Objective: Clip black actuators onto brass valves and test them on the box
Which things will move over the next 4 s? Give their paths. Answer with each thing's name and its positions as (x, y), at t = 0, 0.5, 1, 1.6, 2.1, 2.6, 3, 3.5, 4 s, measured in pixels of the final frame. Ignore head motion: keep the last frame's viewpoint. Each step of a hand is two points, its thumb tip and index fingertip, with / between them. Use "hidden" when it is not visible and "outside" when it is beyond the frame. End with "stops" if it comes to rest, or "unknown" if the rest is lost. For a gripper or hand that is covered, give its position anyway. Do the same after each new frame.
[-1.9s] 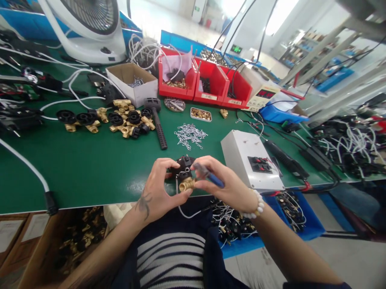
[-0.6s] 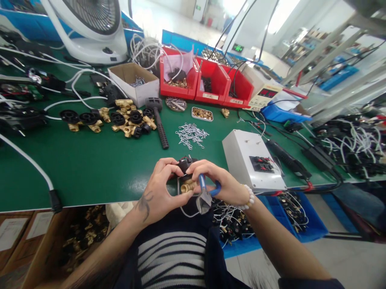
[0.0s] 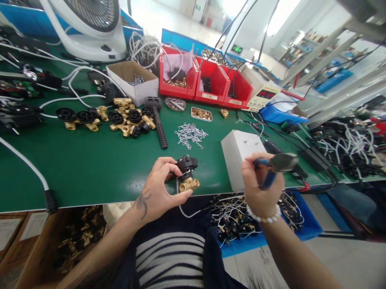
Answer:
blue-handled cutting pliers: (273, 166) (204, 175) (273, 165) (225, 167) (220, 170) (220, 168) (258, 166) (202, 174) (243, 168)
left hand: (188, 189)/(179, 178) (188, 188)/(183, 159) stops
right hand: (236, 165)/(234, 162) (223, 169)/(216, 169) (234, 161)/(231, 158) (227, 167)/(222, 165) (229, 166)/(224, 164) (227, 165)/(222, 165) (232, 161)/(229, 159) (224, 167)/(216, 167) (229, 164)/(223, 163)

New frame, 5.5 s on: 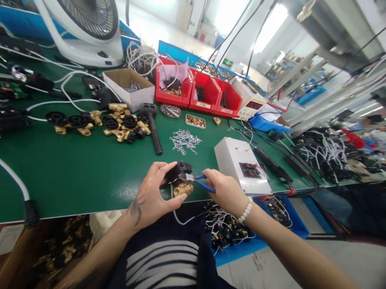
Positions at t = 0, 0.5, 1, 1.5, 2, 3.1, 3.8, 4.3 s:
blue-handled cutting pliers: (197, 180) (237, 172) (196, 178) (232, 166) (196, 180) (191, 170) (186, 168) (205, 180)
left hand: (184, 193)/(179, 165) (183, 193)/(178, 165) (183, 193)/(179, 166) (183, 193)/(178, 166) (184, 193)/(178, 166) (184, 194)/(177, 185) stops
right hand: (219, 174)/(211, 173) (222, 169)/(216, 167) (215, 175)/(207, 175) (222, 167)/(216, 166) (217, 177)/(210, 177) (185, 183)/(183, 166) (180, 176)/(182, 166) (220, 178)/(212, 175)

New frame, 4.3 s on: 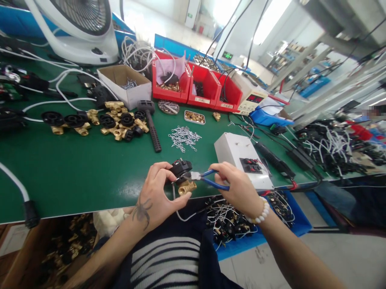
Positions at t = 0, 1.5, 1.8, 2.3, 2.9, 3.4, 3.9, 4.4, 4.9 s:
blue-handled cutting pliers: (205, 177) (229, 168) (192, 192) (195, 192) (219, 172) (213, 172) (206, 174) stops
right hand: (221, 174)/(212, 171) (214, 172)/(208, 164) (190, 191)/(178, 173) (190, 188)/(178, 177) (219, 170)/(212, 168) (219, 172)/(211, 169) (216, 173)/(208, 171) stops

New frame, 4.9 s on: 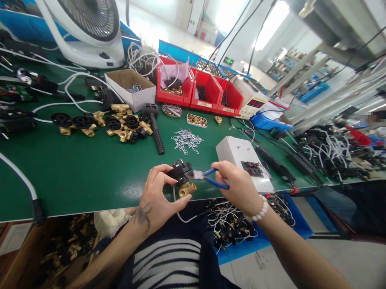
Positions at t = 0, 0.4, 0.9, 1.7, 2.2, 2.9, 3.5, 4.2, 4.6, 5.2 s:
black actuator with brass valve: (183, 176) (182, 174) (184, 187) (205, 189) (197, 183) (207, 190) (211, 195) (203, 187) (203, 185) (201, 183)
left hand: (185, 191)/(174, 184) (184, 190)/(174, 182) (186, 205)/(179, 188) (196, 191)/(189, 166) (188, 164)/(193, 167) (223, 201)/(199, 170) (228, 210)/(204, 174) (196, 173)/(202, 176) (197, 173)/(199, 176) (195, 171)/(198, 171)
right hand: (218, 175)/(209, 173) (205, 176)/(205, 169) (196, 181)/(188, 163) (211, 199)/(205, 159) (235, 144)/(234, 141) (235, 140)/(233, 141) (236, 138)/(238, 145) stops

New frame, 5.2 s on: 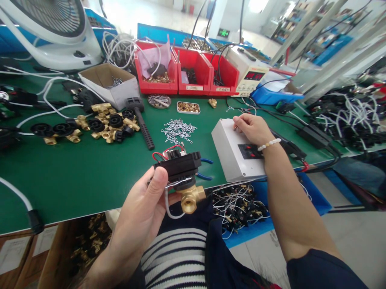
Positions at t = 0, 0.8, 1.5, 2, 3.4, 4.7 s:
black actuator with brass valve: (181, 176) (177, 172) (173, 178) (174, 179) (169, 170) (159, 180)
left hand: (167, 163)/(180, 163) (160, 160)/(175, 158) (155, 165)/(181, 167) (154, 160)/(183, 170) (144, 162)/(169, 162) (157, 162)/(169, 186)
right hand: (229, 118)/(235, 128) (229, 117)/(235, 128) (230, 116)/(232, 126) (231, 120)/(232, 126) (232, 121)/(233, 126) (229, 127)/(232, 126)

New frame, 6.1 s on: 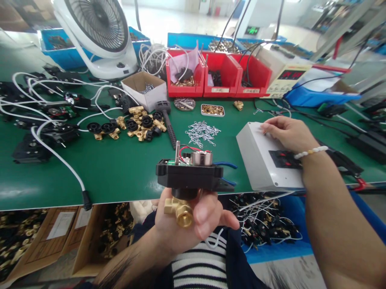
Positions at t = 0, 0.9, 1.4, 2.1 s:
black actuator with brass valve: (188, 181) (189, 182) (188, 180) (191, 171)
left hand: (207, 187)/(198, 211) (170, 187)/(201, 209) (190, 195)/(208, 184) (193, 168)/(211, 168)
right hand: (261, 127)/(262, 130) (261, 127)/(262, 129) (259, 126)/(262, 129) (274, 119)/(276, 118)

